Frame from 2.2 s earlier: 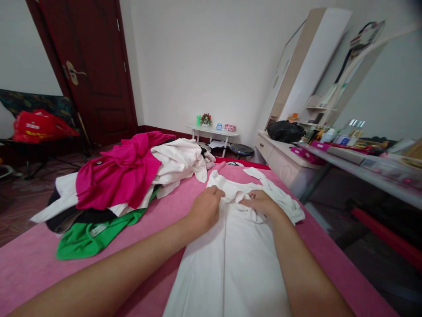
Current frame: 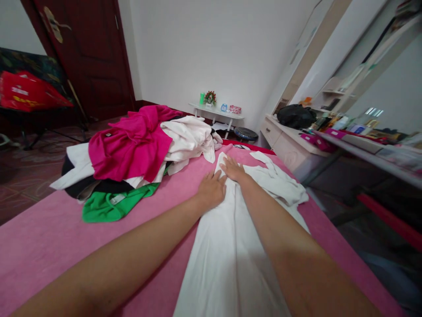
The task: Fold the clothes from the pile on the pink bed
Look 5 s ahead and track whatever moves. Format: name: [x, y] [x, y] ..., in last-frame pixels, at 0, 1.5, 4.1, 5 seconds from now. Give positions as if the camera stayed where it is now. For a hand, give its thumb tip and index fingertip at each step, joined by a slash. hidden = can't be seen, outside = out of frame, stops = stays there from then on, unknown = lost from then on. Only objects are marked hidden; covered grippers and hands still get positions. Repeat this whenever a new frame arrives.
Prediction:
white long-sleeved shirt: [236, 225] [255, 218] [253, 216] [245, 215]
left hand: [225, 186]/[226, 176] [240, 176]/[238, 183] [229, 172]/[231, 165] [229, 173]/[232, 157]
right hand: [221, 164]/[223, 157] [249, 265]/[238, 265] [242, 268]/[241, 269] [236, 190]/[234, 178]

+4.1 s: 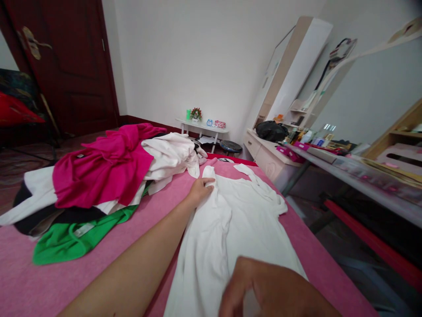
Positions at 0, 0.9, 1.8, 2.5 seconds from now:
white long-sleeved shirt: [234, 232] [229, 231] [232, 268] [232, 269]
left hand: [213, 187]/[214, 180] [213, 187]/[215, 172] [201, 241]/[205, 218] [204, 313]/outside
right hand: [220, 294]/[220, 296] [218, 206]/[217, 193] [235, 277]/[221, 251] [240, 303]/[241, 316]

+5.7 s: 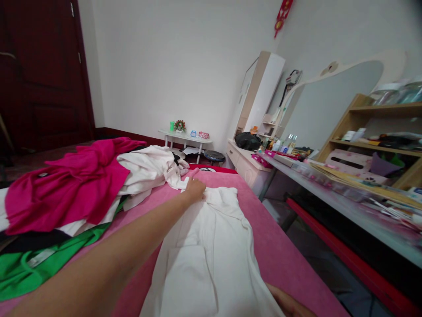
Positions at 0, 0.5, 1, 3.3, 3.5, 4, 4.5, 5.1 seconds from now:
white long-sleeved shirt: [211, 244] [200, 236] [200, 238] [202, 241] [203, 239] [201, 234] [199, 264] [192, 265]
left hand: [205, 197]/[203, 191] [206, 164]/[203, 162] [183, 176]/[183, 173] [204, 230]/[206, 227] [203, 229]/[201, 211] [194, 212]/[196, 207] [187, 215]/[193, 213] [143, 293]/[173, 264]

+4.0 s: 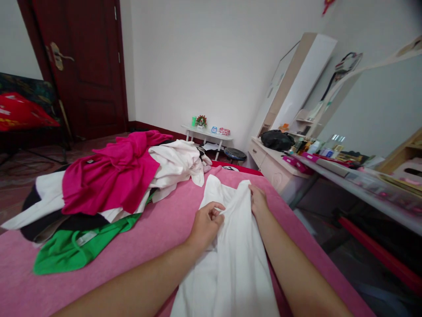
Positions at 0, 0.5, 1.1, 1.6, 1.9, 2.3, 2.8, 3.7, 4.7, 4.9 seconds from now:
white long-sleeved shirt: [228, 242] [224, 273] [225, 282] [228, 302] outside [230, 234] [231, 230] [232, 191] [235, 213] [232, 214]
left hand: [223, 217]/[225, 211] [214, 218]/[220, 216] [173, 301]/[204, 275] outside outside [212, 196]/[208, 197] [224, 181]/[217, 168] [209, 189]/[213, 190] [218, 197]/[216, 201] [208, 188]/[204, 184]
right hand: [248, 186]/[247, 188] [238, 199]/[237, 186] [273, 310]/[253, 277] outside unknown

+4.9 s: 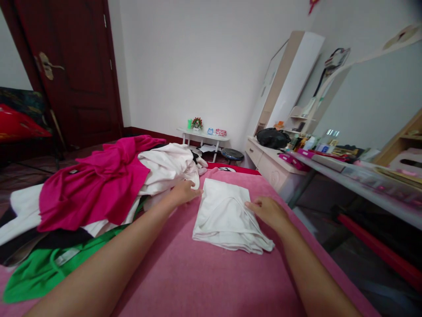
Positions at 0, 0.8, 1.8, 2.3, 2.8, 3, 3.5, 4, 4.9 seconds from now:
white long-sleeved shirt: [228, 217] [224, 216] [236, 210] [241, 204] [251, 173] [248, 175] [252, 180] stops
left hand: [202, 191]/[198, 187] [209, 197]/[208, 185] [237, 211]/[239, 214] [214, 190]/[223, 202] [221, 195]/[226, 207] [222, 196]/[226, 208] [223, 215]/[226, 217] [227, 240]/[226, 222] [193, 264]/[201, 240]
right hand: [247, 201]/[253, 203] [217, 198]/[219, 187] [238, 205]/[240, 199] [242, 206]/[239, 205] [252, 176]/[261, 173] [245, 188]/[255, 182] [247, 208]/[254, 202] [245, 228]/[254, 218] [248, 226]/[252, 218]

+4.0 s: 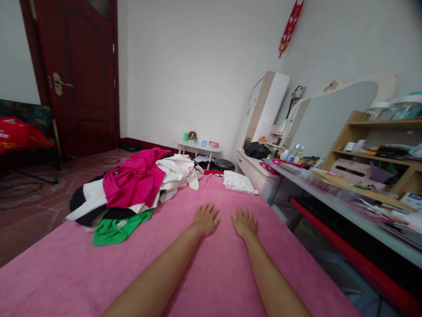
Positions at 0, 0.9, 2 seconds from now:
magenta garment: [135, 180] [135, 180] [171, 190]
left hand: [221, 218]/[220, 209] [200, 227]/[204, 216] [224, 207]/[222, 206]
right hand: [233, 213]/[239, 208] [235, 213]/[238, 209] [244, 205]/[243, 205]

